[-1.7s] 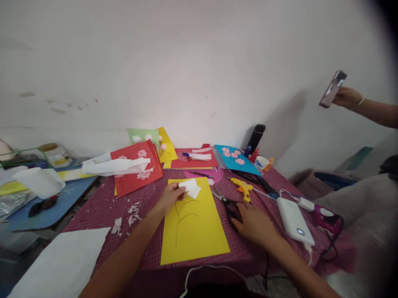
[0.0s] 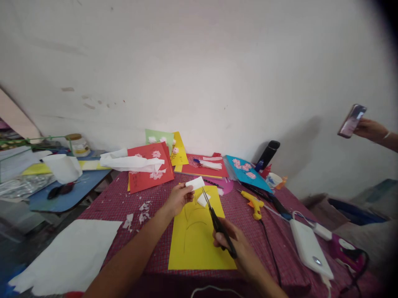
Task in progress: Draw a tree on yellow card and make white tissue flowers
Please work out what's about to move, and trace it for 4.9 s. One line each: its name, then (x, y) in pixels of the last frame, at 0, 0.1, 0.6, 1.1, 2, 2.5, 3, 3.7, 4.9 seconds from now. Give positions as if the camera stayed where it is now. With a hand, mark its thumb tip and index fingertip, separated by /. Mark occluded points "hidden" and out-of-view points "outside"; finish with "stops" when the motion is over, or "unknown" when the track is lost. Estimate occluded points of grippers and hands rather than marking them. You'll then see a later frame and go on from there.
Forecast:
black-handled scissors: (216, 221) (213, 221) (206, 211) (204, 207) (203, 207) (202, 207) (203, 208) (201, 205) (201, 205)
right hand: (216, 235)/(212, 223) (212, 230)/(208, 221) (202, 215)/(201, 210) (202, 211)/(201, 208) (200, 210)/(198, 208) (200, 210)/(198, 206) (200, 210)/(198, 209) stops

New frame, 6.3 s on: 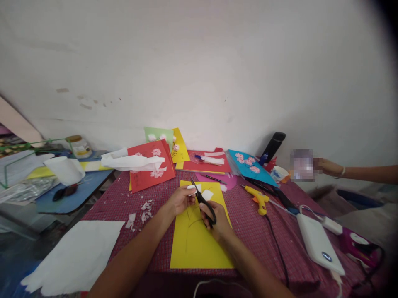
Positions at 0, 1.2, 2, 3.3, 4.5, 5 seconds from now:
black-handled scissors: (203, 203) (237, 204) (250, 216) (250, 216) (244, 215) (259, 220)
left hand: (197, 190)/(194, 191) (191, 188)/(190, 188) (189, 190)/(190, 182) (203, 197)/(202, 196) (201, 195)/(199, 195) (200, 193)/(198, 192)
right hand: (201, 205)/(202, 210) (240, 211)/(241, 209) (211, 209)/(208, 197) (214, 194)/(210, 192) (251, 227)/(252, 221) (262, 226)/(252, 216)

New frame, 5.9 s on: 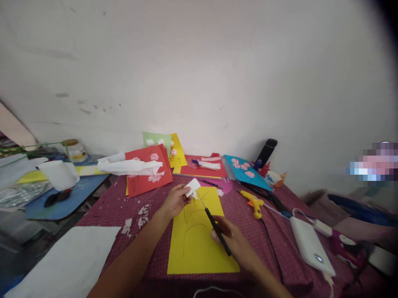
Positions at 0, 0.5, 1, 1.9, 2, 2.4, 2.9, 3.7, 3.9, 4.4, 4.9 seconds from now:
black-handled scissors: (212, 221) (208, 217) (207, 216) (207, 216) (207, 215) (206, 215) (206, 214) (205, 214) (205, 213) (207, 211) (241, 209)
folded white tissue piece: (192, 187) (196, 192) (197, 193) (197, 194) (197, 194) (197, 194) (197, 195) (197, 196) (198, 196) (192, 196) (190, 193)
left hand: (192, 188)/(189, 188) (195, 192)/(194, 193) (196, 193)/(194, 194) (196, 194)/(193, 196) (196, 194)/(193, 195) (195, 194)/(193, 195) (196, 195)/(194, 196) (197, 197)/(194, 197) (197, 197)/(195, 197) (195, 194)/(193, 194) (193, 191)/(190, 191)
right hand: (211, 232)/(209, 220) (205, 221)/(203, 216) (205, 220)/(203, 214) (204, 220)/(203, 213) (204, 220)/(203, 213) (203, 220)/(202, 214) (202, 219)/(202, 214) (201, 217)/(201, 213) (201, 217)/(201, 214) (204, 212)/(205, 213) (242, 217)/(242, 212)

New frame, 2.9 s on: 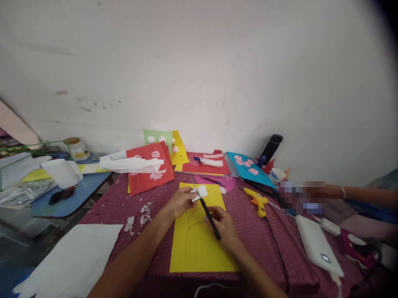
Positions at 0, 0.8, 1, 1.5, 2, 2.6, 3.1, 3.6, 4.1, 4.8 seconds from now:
black-handled scissors: (208, 213) (207, 212) (207, 212) (209, 209) (244, 208) (243, 205) (247, 209) stops
folded white tissue piece: (200, 193) (200, 194) (200, 194) (194, 194) (192, 191) (191, 191) (190, 190) (186, 190) (183, 190) (188, 189)
small white tissue square: hidden hidden hidden hidden (205, 199) (205, 199) (205, 199) (205, 197) (198, 193) (203, 196)
left hand: (198, 193)/(196, 194) (199, 195)/(196, 195) (199, 195)/(197, 196) (198, 192)/(195, 192) (195, 189)/(192, 189) (194, 190)/(192, 188) (192, 191)/(192, 185) (185, 193)/(188, 185) (181, 191)/(185, 185) (187, 190)/(191, 182)
right hand: (205, 217)/(204, 212) (204, 215)/(204, 211) (204, 216)/(204, 212) (207, 211)/(207, 211) (245, 215)/(245, 210) (248, 213)/(250, 212) (214, 199)/(206, 191) (210, 196)/(201, 187) (200, 199)/(198, 194) (199, 203)/(203, 186)

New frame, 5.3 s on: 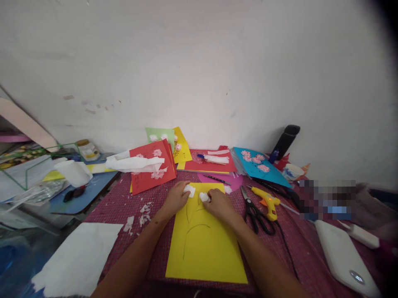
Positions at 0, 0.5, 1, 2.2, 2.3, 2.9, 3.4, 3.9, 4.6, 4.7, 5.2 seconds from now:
small white tissue square: (204, 197) (203, 193) (201, 190) (199, 190) (199, 190) (198, 189) (197, 189) (198, 191) (197, 191) stops
left hand: (187, 191)/(191, 182) (189, 192)/(193, 183) (200, 195)/(200, 187) (199, 194)/(201, 188) (199, 194)/(202, 188) (199, 194)/(203, 186) (199, 194)/(201, 187) (199, 193)/(201, 189) (198, 193)/(200, 189) stops
right hand: (207, 200)/(209, 199) (207, 196)/(208, 197) (205, 194)/(204, 193) (207, 192)/(205, 192) (206, 194)/(203, 194) (203, 194)/(202, 193) (201, 194)/(200, 194) (205, 191)/(203, 195) (205, 189)/(204, 192) (205, 188)/(205, 192) (210, 191)/(210, 197)

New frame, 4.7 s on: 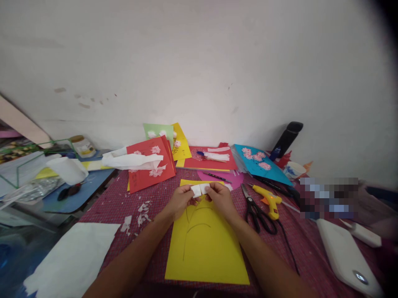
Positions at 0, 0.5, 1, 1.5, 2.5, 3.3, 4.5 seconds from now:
small white tissue square: (197, 190) (194, 190) (194, 189) (195, 189) (197, 191) (199, 191) (207, 185)
thin white tissue square: (205, 189) (207, 193) (205, 191) (204, 190) (208, 198) hidden (210, 198)
left hand: (198, 192)/(200, 189) (197, 190)/(197, 189) (196, 190)/(197, 188) (196, 189)/(198, 186) (198, 192)/(198, 189) (200, 192)/(196, 194) (200, 200)/(200, 202)
right hand: (206, 187)/(206, 191) (211, 189)/(211, 196) (208, 190)/(208, 194) (204, 191)/(205, 194) (212, 193)/(210, 193) (203, 194)/(202, 198) (210, 185)/(211, 192)

